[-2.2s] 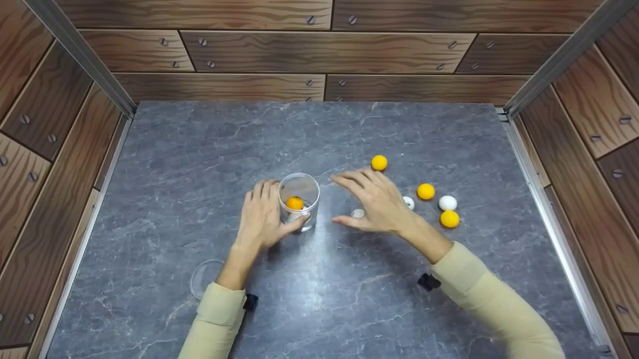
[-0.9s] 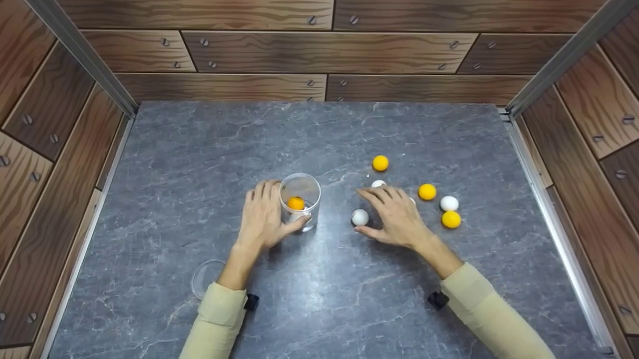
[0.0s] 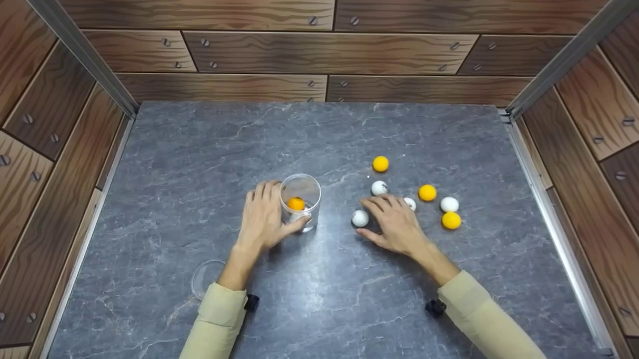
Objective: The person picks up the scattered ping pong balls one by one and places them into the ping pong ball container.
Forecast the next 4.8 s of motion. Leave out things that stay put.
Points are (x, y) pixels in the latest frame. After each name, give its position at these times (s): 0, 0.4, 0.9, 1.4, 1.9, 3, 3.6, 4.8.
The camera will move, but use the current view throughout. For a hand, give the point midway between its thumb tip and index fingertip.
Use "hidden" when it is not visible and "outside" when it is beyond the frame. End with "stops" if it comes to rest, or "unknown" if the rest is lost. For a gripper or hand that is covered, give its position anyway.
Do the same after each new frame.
white ping pong ball: (359, 218) (359, 218) (359, 218) (360, 219) (359, 219) (357, 207) (347, 197) (323, 184)
right hand: (367, 219) (366, 220) (366, 221) (365, 222) (365, 221) (363, 210) (354, 202) (331, 189)

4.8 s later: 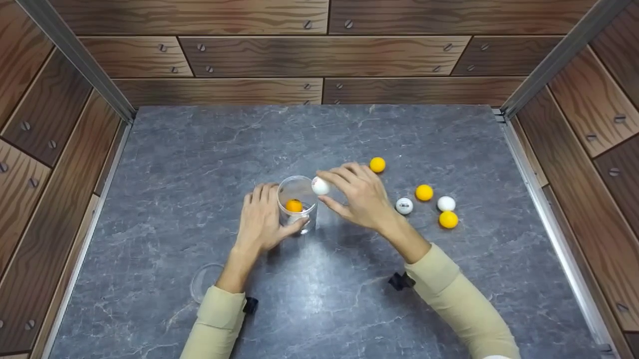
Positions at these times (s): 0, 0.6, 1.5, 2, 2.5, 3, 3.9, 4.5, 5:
white ping pong ball: (321, 185) (305, 187) (298, 191) (297, 192) (291, 212) stops
right hand: (328, 190) (313, 193) (307, 196) (305, 196) (304, 197) (306, 197) (325, 195) (349, 196) (372, 198)

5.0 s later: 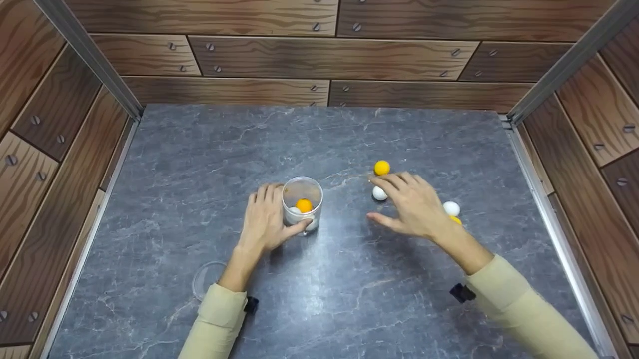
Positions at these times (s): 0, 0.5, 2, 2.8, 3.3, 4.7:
right hand: (376, 201) (389, 208) (409, 213) (412, 213) (414, 213) (405, 216)

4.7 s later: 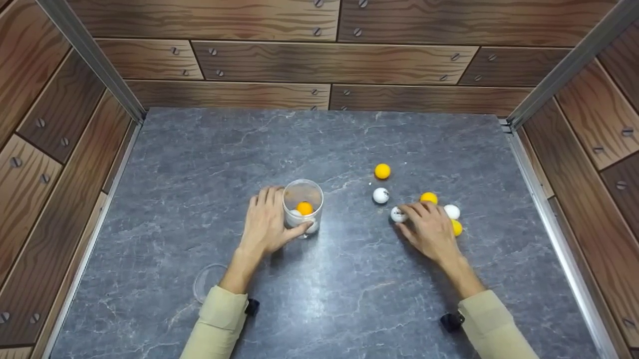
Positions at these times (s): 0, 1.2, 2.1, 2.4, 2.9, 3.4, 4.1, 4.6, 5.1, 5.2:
white ping pong ball with black logo: (398, 214) (375, 207) (359, 202) (351, 199) (339, 194) (327, 186) (312, 188) (305, 190) stops
right hand: (405, 219) (383, 212) (367, 207) (359, 205) (348, 199) (336, 191) (321, 194) (314, 196) stops

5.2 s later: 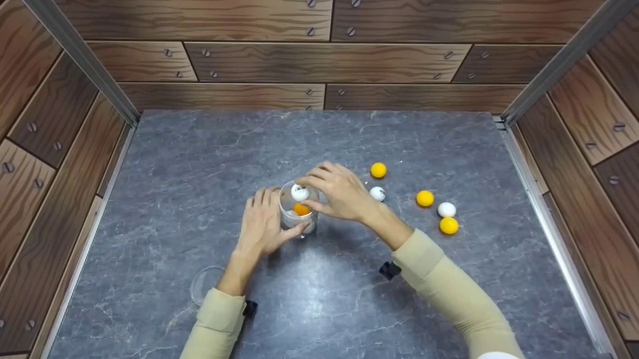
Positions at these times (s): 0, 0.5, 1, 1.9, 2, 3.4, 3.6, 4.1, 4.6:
white ping pong ball with black logo: (300, 192) (308, 209) stops
right hand: (309, 198) (310, 197) (312, 197) (335, 186) (340, 187) (373, 192) (376, 192) (380, 194) (383, 196)

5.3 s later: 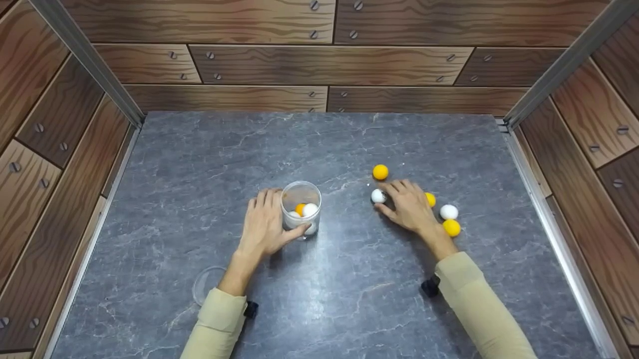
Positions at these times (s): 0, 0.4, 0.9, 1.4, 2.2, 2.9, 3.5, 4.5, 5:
white ping pong ball with black logo: (378, 196) (378, 196) (378, 196) (375, 193) (365, 190) (354, 185) (341, 180) (327, 182) (318, 184)
right hand: (384, 199) (384, 199) (385, 199) (381, 197) (373, 195) (362, 191) (349, 186) (335, 187) (327, 190)

